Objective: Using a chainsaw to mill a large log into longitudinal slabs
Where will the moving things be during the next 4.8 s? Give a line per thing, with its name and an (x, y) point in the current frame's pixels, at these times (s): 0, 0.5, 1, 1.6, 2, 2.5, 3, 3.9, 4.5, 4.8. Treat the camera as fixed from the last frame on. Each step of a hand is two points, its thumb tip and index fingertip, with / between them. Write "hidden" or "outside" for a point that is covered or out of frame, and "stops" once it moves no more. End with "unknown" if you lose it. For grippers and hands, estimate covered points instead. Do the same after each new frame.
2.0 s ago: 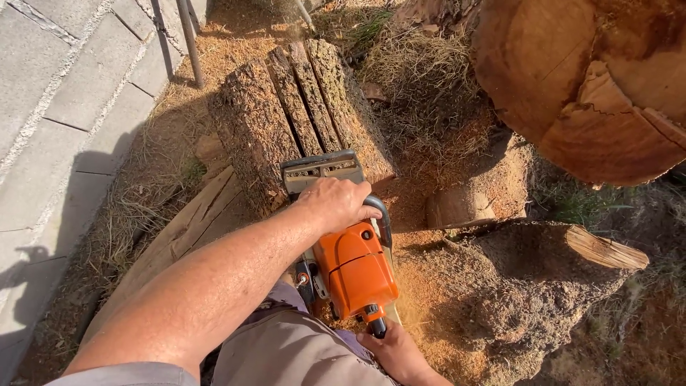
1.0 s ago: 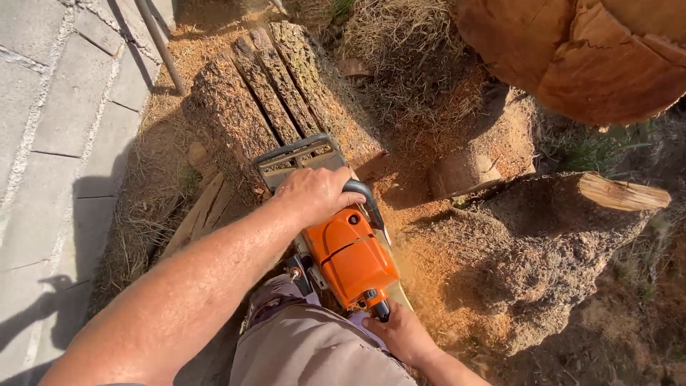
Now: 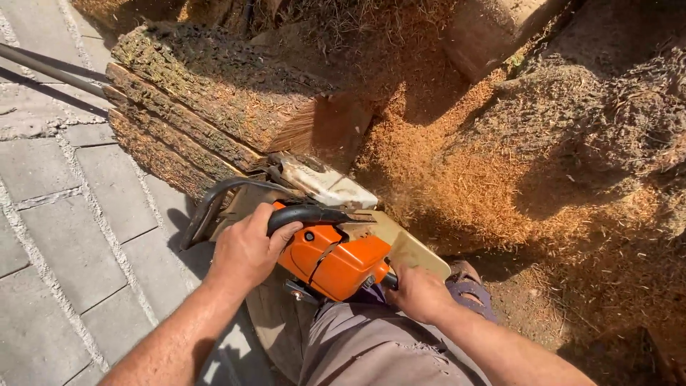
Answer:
orange chainsaw: (316, 242) (328, 238) (331, 238) (338, 235) (327, 238) (308, 243) (299, 248) (287, 251) (284, 253) (281, 254)
left hand: (297, 227)/(276, 217) (317, 226)/(294, 220) (322, 225)/(298, 223) (335, 227)/(311, 224) (324, 226)/(302, 221) (303, 224)/(285, 217) (288, 228)/(278, 216) (277, 226)/(269, 211) (269, 228)/(265, 213) (267, 227)/(261, 215)
right hand: (384, 289)/(396, 262) (392, 283)/(398, 275) (395, 283)/(396, 276) (392, 277)/(396, 268) (383, 279)/(391, 270) (376, 291)/(383, 281) (365, 303)/(381, 268) (354, 311)/(383, 265) (351, 315)/(377, 270) (346, 321)/(368, 272)

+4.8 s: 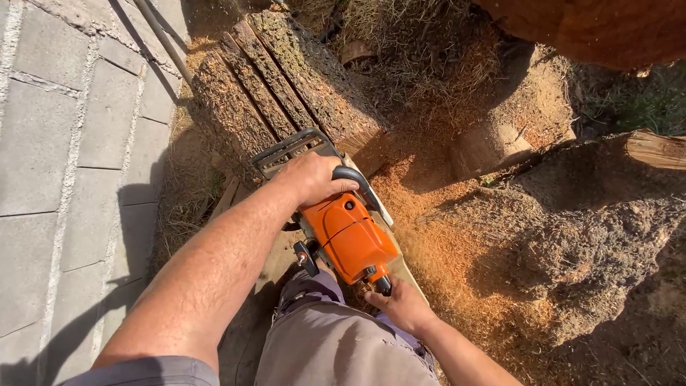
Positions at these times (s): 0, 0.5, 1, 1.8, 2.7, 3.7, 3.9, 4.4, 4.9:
orange chainsaw: (337, 219) (343, 220) (359, 226) (365, 232) (347, 229) (340, 226) stops
left hand: (357, 188)/(343, 181) (364, 194)/(352, 184) (378, 207)/(356, 201) (377, 223)/(357, 216) (368, 205)/(347, 196) (363, 198)/(340, 191) (362, 196)/(341, 188) stops
right hand: (363, 294)/(383, 266) (372, 293)/(385, 258) (382, 284)/(387, 283) (386, 280)/(388, 276) (381, 276)/(383, 265) (382, 273)/(373, 286) (381, 272)/(372, 281) (380, 272)/(372, 282) (378, 273)/(375, 275)

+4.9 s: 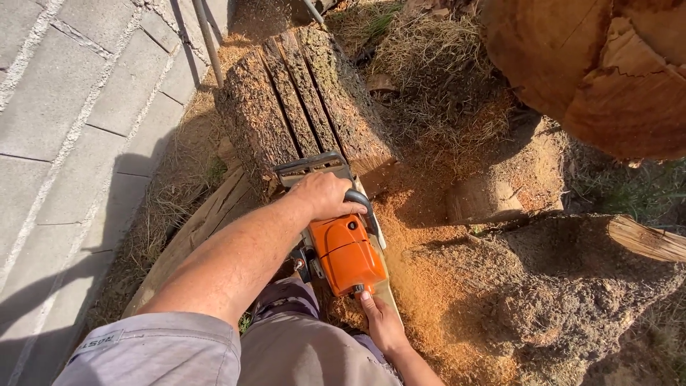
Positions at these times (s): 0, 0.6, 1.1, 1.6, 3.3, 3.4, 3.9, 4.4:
orange chainsaw: (337, 236) (340, 236) (361, 242) (363, 247) (346, 245) (346, 244) (346, 240) (344, 237)
left hand: (366, 213)/(352, 202) (368, 217)/(355, 208) (377, 226)/(357, 217) (379, 236)/(357, 227) (369, 235)/(357, 222) (369, 234)/(355, 221) (368, 230)/(358, 218) (366, 225)/(355, 215)
right hand: (365, 292)/(360, 294) (367, 292)/(362, 285) (383, 290)/(376, 295) (380, 288)/(376, 292) (354, 302)/(352, 294) (354, 300)/(358, 294) stops

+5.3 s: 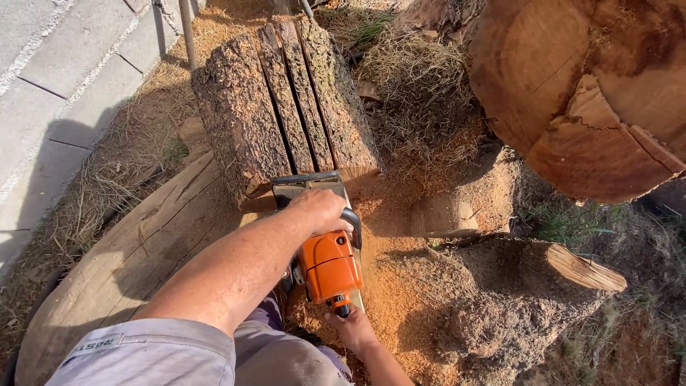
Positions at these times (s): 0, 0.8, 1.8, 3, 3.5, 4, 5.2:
orange chainsaw: (324, 244) (324, 245) (326, 247) (331, 250) (334, 253) (339, 255) (333, 255)
left hand: (351, 234)/(342, 221) (352, 233)/(344, 218) (360, 232)/(346, 221) (357, 238)/(339, 226) (357, 244)/(338, 233) stops
right hand: (325, 318)/(325, 306) (329, 323)/(333, 309) (329, 318)/(348, 287) (333, 315)/(343, 312) (333, 315)/(339, 316) (342, 309)/(345, 306) (340, 307)/(338, 300)

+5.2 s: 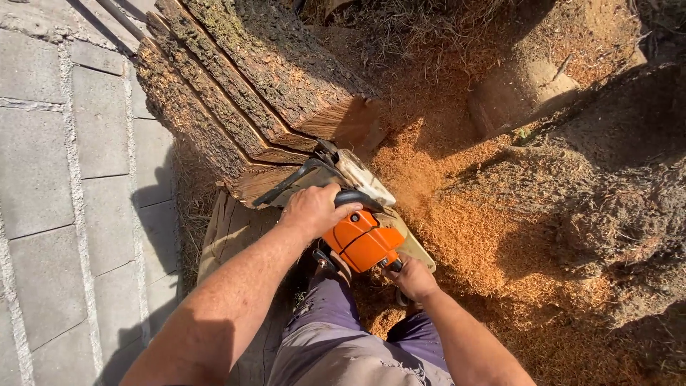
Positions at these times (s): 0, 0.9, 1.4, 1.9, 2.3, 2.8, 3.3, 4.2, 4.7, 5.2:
orange chainsaw: (347, 222) (341, 220) (329, 222) (345, 254) (369, 291) (319, 222) (322, 222) (317, 220) stops
left hand: (359, 208)/(338, 204) (351, 202)/(333, 200) (340, 198)/(321, 194) (360, 234)/(340, 219) (386, 276)/(362, 244) (330, 200)/(313, 181) (334, 192)/(315, 186) (329, 190)/(309, 186) stops
right hand: (387, 271)/(386, 263) (375, 278)/(385, 274) (361, 280)/(384, 267) (384, 315)/(404, 285) (406, 354)/(433, 311) (361, 287)/(381, 251) (360, 283)/(371, 281) (356, 283)/(371, 279) (361, 282)/(380, 269) (358, 285)/(375, 280)

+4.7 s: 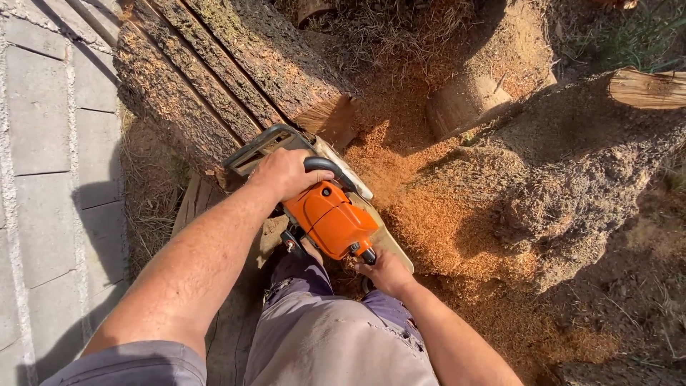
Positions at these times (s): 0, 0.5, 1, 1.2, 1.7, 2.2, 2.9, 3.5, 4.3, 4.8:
orange chainsaw: (318, 204) (318, 203) (319, 204) (323, 205) (342, 201) (346, 202) (345, 206) (347, 207) (336, 207) (335, 203)
left hand: (335, 176)/(310, 174) (334, 176)/(310, 172) (334, 177)/(309, 171) (342, 182)/(316, 176) (354, 184)/(331, 181) (357, 191)/(335, 189) (358, 197)/(337, 195) (357, 199)/(338, 196) (349, 190)/(332, 187) (348, 187)/(331, 184)
right hand: (357, 261)/(370, 250) (354, 263)/(366, 259) (356, 269)/(368, 263) (361, 263)/(371, 255) (375, 247)/(381, 239) (376, 250)/(378, 246) (372, 253)/(375, 249) (372, 251)/(374, 246) (369, 256)/(372, 254) (368, 257)/(374, 256)

